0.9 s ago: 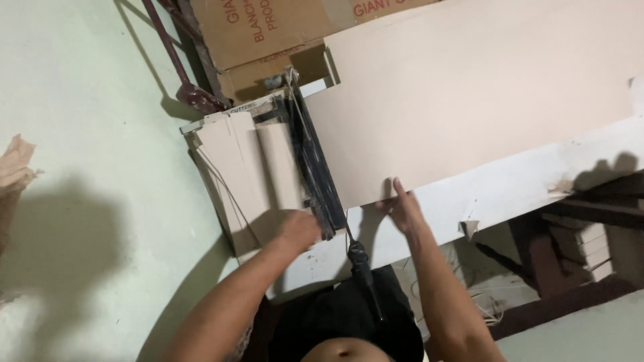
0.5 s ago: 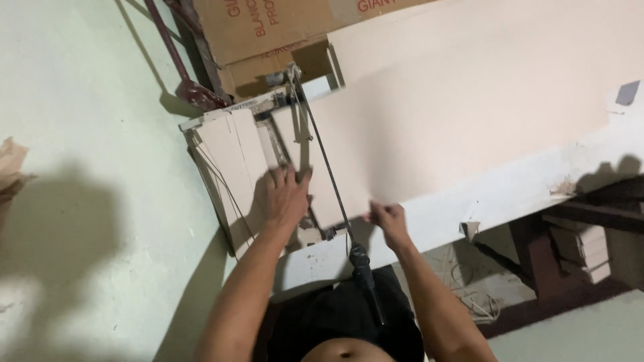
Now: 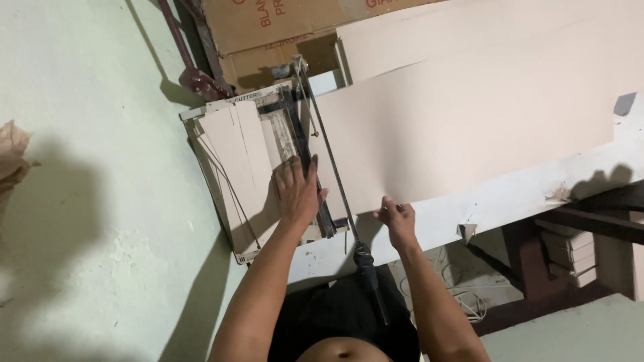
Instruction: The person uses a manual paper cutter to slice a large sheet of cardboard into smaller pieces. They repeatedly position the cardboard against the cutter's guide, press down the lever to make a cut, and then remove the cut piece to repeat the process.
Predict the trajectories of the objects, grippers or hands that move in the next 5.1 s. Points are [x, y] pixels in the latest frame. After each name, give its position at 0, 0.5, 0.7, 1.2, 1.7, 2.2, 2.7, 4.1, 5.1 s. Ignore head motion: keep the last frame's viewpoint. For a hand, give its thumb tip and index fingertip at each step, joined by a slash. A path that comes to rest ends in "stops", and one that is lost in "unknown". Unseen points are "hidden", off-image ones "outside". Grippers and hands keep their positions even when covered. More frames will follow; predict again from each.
paper cutter lever with black handle: [348, 211] [348, 211] [337, 197] [348, 213] [348, 213] [348, 213] [344, 206] [349, 212] [349, 212]
beige cardboard strip: hidden hidden [316, 158] [317, 167] [256, 160] [256, 160] [256, 160] hidden hidden
left hand: [328, 190]/[314, 158] [325, 198]/[310, 153] [326, 199]/[313, 151] [327, 196]/[325, 197] [301, 209]/[305, 198] [327, 196]/[307, 153] [328, 197]/[322, 159] [327, 199]/[311, 150] [329, 211]/[341, 202]
right hand: [385, 200]/[385, 198] [357, 243]/[363, 217] [348, 261]/[355, 235] [389, 204]/[391, 205] [384, 203]/[381, 211] [362, 220]/[368, 216] [351, 267]/[363, 235] [364, 222]/[369, 215] [413, 189]/[416, 197]

